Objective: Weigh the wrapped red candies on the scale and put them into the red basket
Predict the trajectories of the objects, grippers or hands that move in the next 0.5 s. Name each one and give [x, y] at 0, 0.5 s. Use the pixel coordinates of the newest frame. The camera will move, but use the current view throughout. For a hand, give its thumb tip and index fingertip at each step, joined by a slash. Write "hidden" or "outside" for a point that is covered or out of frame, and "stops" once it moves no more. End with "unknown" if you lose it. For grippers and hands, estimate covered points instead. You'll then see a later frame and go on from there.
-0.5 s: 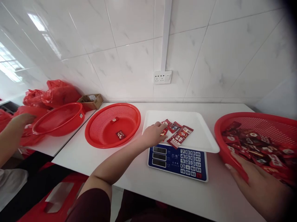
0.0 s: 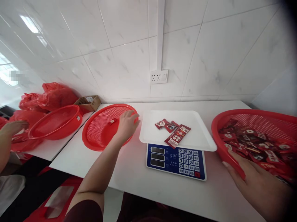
red candy with yellow print: [136, 120] [119, 127]
left hand: [139, 120]/[140, 116] [175, 129]/[179, 126]

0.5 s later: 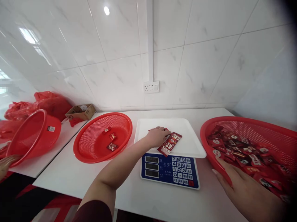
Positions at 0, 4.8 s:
left hand: [167, 137]/[172, 134] [146, 156]/[146, 147]
right hand: [217, 171]/[215, 158] [266, 140]/[260, 137]

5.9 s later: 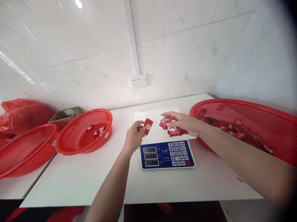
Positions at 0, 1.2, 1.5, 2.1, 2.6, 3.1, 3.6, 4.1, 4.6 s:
red candy with white emblem: hidden [173, 120] [164, 119] [154, 122] stops
long dark red candy: hidden hidden hidden hidden hidden hidden [162, 147] [146, 131] [159, 136]
left hand: [144, 127]/[146, 123] [147, 143]/[149, 136] [148, 146]/[150, 138] [152, 148]/[151, 141] [162, 150]/[161, 143] [158, 149]/[158, 142] [162, 146]/[160, 137] [149, 132]/[150, 128] [149, 133]/[151, 128]
right hand: [165, 124]/[161, 115] [168, 114]/[164, 110] [161, 111]/[158, 108] [233, 137]/[228, 128] [233, 138]/[231, 134] [226, 109]/[225, 108] [166, 150]/[161, 144] [177, 130]/[174, 130] [204, 128]/[199, 127]

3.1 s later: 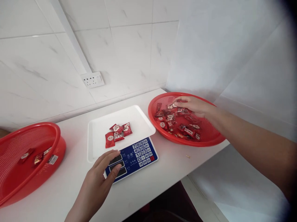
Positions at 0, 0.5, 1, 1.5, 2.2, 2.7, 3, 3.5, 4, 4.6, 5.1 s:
long dark red candy: hidden [120, 159] [104, 143] [123, 143] stops
bright red candy packet: hidden hidden hidden hidden hidden hidden [174, 110] [125, 133] [121, 133] stops
left hand: [118, 163]/[119, 152] [118, 161]/[118, 148] [107, 144]/[108, 138] [110, 143]/[112, 136] [106, 160]/[106, 153] [109, 157]/[109, 149] [111, 158]/[112, 151] [90, 183]/[92, 174] [89, 194]/[91, 183] outside/[94, 210] [40, 184]/[25, 173]
right hand: [172, 104]/[171, 103] [122, 164]/[118, 157] [134, 134]/[133, 133] [157, 126]/[155, 124] [186, 112]/[186, 112] unknown

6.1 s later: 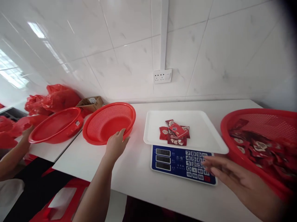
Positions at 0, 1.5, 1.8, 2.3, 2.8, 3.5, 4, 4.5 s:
red plastic basket: [110, 123] [114, 128] stops
long dark red candy: [177, 141] [177, 141] [177, 141] [177, 141] [177, 141] [177, 141] [177, 141] [183, 145]
bright red candy packet: [178, 130] [178, 130] [182, 131] [185, 129] [185, 130] [153, 111] [128, 127] [128, 127]
left hand: [128, 136]/[125, 129] [159, 136]/[162, 131] [181, 137]/[181, 126] [187, 134]/[188, 128] [187, 136]/[188, 126] [155, 114]/[157, 110] [164, 133]/[165, 127] [162, 133]/[166, 125]
right hand: [208, 166]/[202, 158] [233, 176]/[229, 173] [229, 172]/[226, 171] [225, 177]/[221, 173] [224, 176]/[220, 173] [223, 177]/[219, 172] [224, 178]/[219, 172] [187, 150]/[181, 142]

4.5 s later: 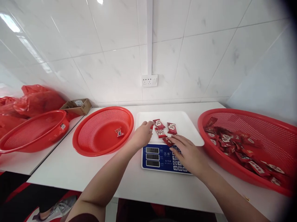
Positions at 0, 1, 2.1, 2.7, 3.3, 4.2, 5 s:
red candy with round logo: [151, 127] [115, 136] stops
red candy with white emblem: [159, 124] [155, 123] [131, 117] [105, 132] stops
left hand: [150, 132]/[153, 125] [124, 143]/[123, 137] [124, 146]/[124, 138] [121, 143]/[122, 136] [120, 136]/[119, 130] [150, 149]/[151, 142] [153, 152]/[154, 146]
right hand: [172, 146]/[167, 139] [154, 132]/[155, 130] [139, 115]/[138, 110] [155, 121]/[156, 118] [206, 112]/[204, 104] unknown

